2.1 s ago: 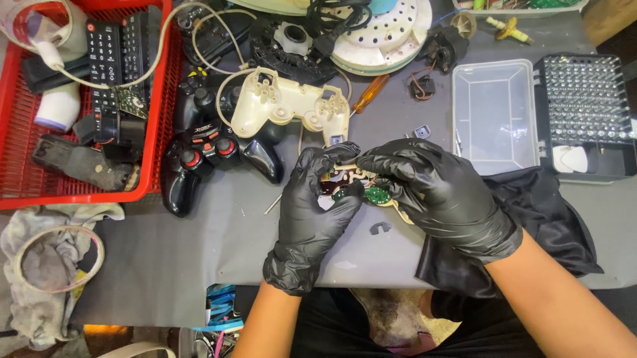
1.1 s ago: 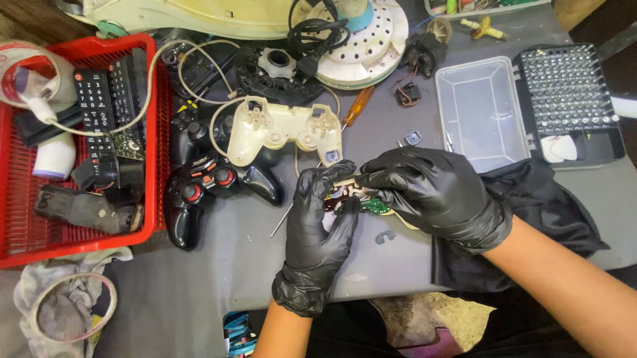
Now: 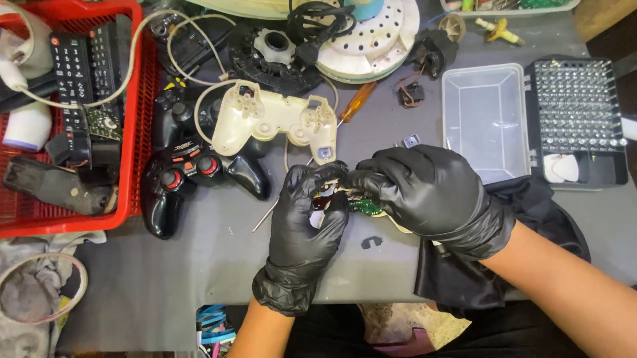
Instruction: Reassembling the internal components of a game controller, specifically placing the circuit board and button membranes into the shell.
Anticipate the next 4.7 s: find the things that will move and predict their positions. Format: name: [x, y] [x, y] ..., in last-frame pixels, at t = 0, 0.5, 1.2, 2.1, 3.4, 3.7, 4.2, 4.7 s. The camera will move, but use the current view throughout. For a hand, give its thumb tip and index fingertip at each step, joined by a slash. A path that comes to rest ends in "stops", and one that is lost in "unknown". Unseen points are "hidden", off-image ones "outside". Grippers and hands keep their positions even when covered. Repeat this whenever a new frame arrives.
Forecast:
left hand: [348, 197]/[336, 170] [345, 191]/[337, 172] [337, 194]/[334, 171] [333, 198]/[331, 169] [339, 193]/[343, 170] stops
right hand: [363, 191]/[371, 165] [395, 188]/[383, 167] [356, 191]/[348, 177] [358, 192]/[338, 184] [363, 191]/[347, 190] [358, 190]/[340, 184] [371, 188]/[342, 194] [350, 184]/[334, 177]

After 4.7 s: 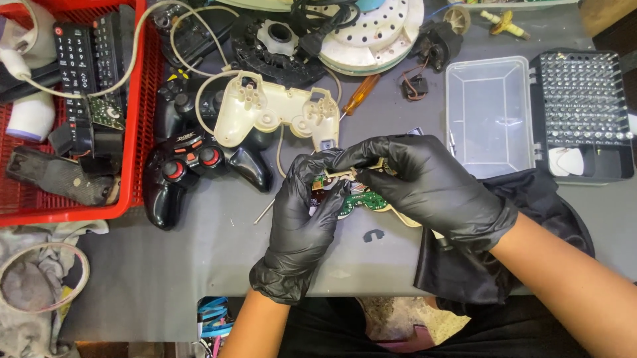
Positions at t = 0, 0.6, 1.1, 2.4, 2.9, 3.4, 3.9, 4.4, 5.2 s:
small gray notched rubber membrane: [373, 235] [373, 235] [373, 235] [372, 170] [370, 169] [366, 171] [366, 175] stops
left hand: [343, 184]/[338, 156] [345, 182]/[339, 158] [347, 182]/[342, 161] [348, 186]/[348, 167] [349, 185]/[348, 160] [348, 188]/[350, 155] [345, 188]/[352, 169] [342, 188]/[346, 170] [344, 186]/[348, 175]
right hand: [351, 174]/[336, 167] [411, 191]/[391, 148] [369, 218]/[369, 163] [380, 179]/[376, 168] [382, 174]/[372, 165] [375, 174]/[366, 162] [373, 176]/[365, 165] [371, 178]/[367, 164] [372, 177]/[364, 170]

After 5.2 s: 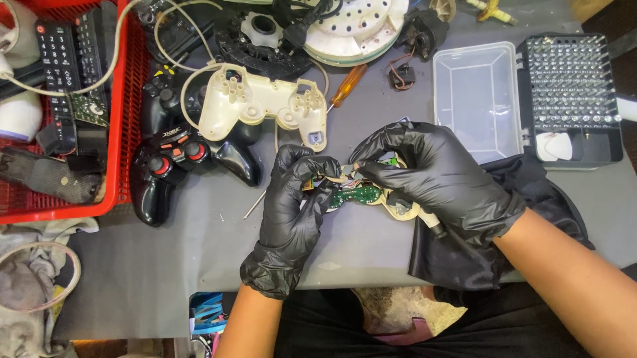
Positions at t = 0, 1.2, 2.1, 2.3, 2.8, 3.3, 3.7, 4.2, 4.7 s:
small gray notched rubber membrane: [348, 169] [357, 164] [351, 166] [351, 164] [350, 166] [349, 168] [349, 168] [373, 158] [384, 170]
left hand: [330, 179]/[334, 167] [334, 177]/[336, 155] [340, 175]/[341, 156] [340, 176]/[342, 154] [330, 178]/[340, 151] [324, 175]/[326, 164] [329, 178]/[329, 167] [326, 190]/[331, 176] [322, 200]/[317, 210]
right hand: [357, 168]/[349, 161] [373, 165]/[366, 157] [365, 168]/[359, 160] [366, 166]/[362, 157] [360, 169]/[359, 159] [362, 167]/[351, 157] [358, 162]/[354, 153] [386, 165]/[380, 151] [404, 164]/[397, 150]

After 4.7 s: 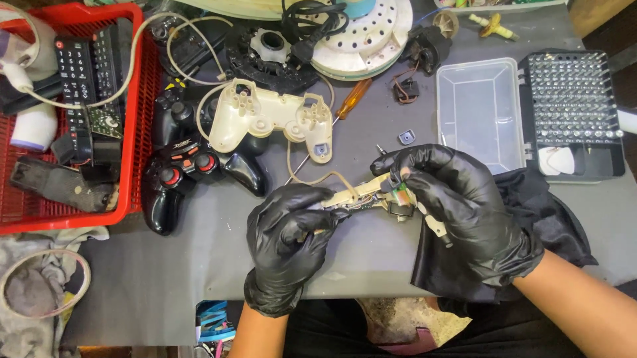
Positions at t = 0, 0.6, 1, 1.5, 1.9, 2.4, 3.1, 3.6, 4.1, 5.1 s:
small gray notched rubber membrane: [390, 183] [356, 204] [352, 202] [356, 193] [391, 194] hidden hidden hidden hidden [415, 172]
left hand: [329, 213]/[324, 222] [319, 221]/[317, 229] [323, 217]/[319, 228] [323, 198]/[323, 199] [328, 187]/[328, 177] [355, 196]/[338, 172] [354, 196]/[339, 167] [351, 199]/[342, 170] [350, 205]/[340, 176] [301, 195]/[305, 173]
right hand: [409, 177]/[402, 163] [372, 205]/[378, 181] [370, 196]/[369, 192] [375, 189]/[370, 185] [405, 197]/[400, 182] [439, 221]/[441, 192] [420, 207]/[422, 197] [401, 208]/[402, 207] [392, 198]/[399, 206] [429, 167]/[428, 174]

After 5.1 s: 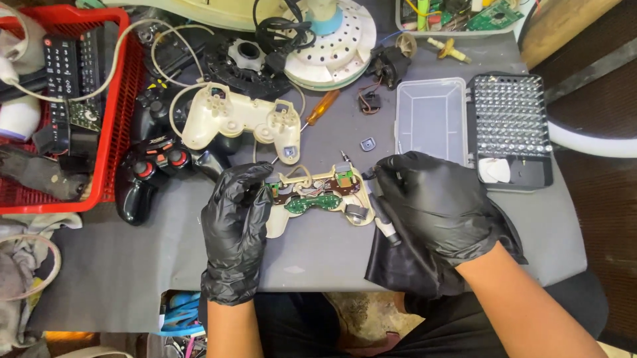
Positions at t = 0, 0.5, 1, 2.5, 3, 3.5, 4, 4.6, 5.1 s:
round metal vibration motor: [356, 212] [354, 212] [353, 212] [352, 200] [351, 201] stops
left hand: [258, 190]/[264, 170] [288, 200]/[277, 169] [299, 200]/[281, 167] stops
right hand: [381, 171]/[381, 178] [374, 179]/[391, 177] [395, 218]/[394, 193] [385, 211]/[375, 185] [379, 206]/[365, 190] [370, 202]/[361, 189] [379, 205]/[363, 188] [372, 207]/[370, 186] [363, 213]/[354, 193]

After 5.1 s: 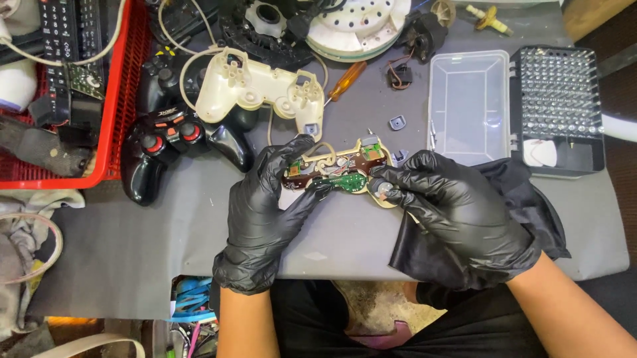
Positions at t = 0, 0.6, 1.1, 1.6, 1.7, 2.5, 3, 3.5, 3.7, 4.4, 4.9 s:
left hand: [323, 181]/[309, 141] [323, 180]/[309, 141] [324, 181]/[308, 141] [328, 182]/[308, 141] [325, 182]/[308, 141] [326, 180]/[309, 137] [362, 189]/[358, 151] [367, 191]/[286, 144] [373, 179]/[292, 134] [367, 181]/[300, 131] [372, 182]/[301, 131]
right hand: [396, 197]/[386, 175] [397, 198]/[392, 167] [402, 190]/[391, 171] [397, 189]/[389, 167] [402, 189]/[390, 169] [419, 204]/[395, 172] [402, 193]/[391, 166] [400, 192]/[389, 169] [398, 191]/[391, 166] [412, 186]/[397, 170] [408, 188]/[412, 165]

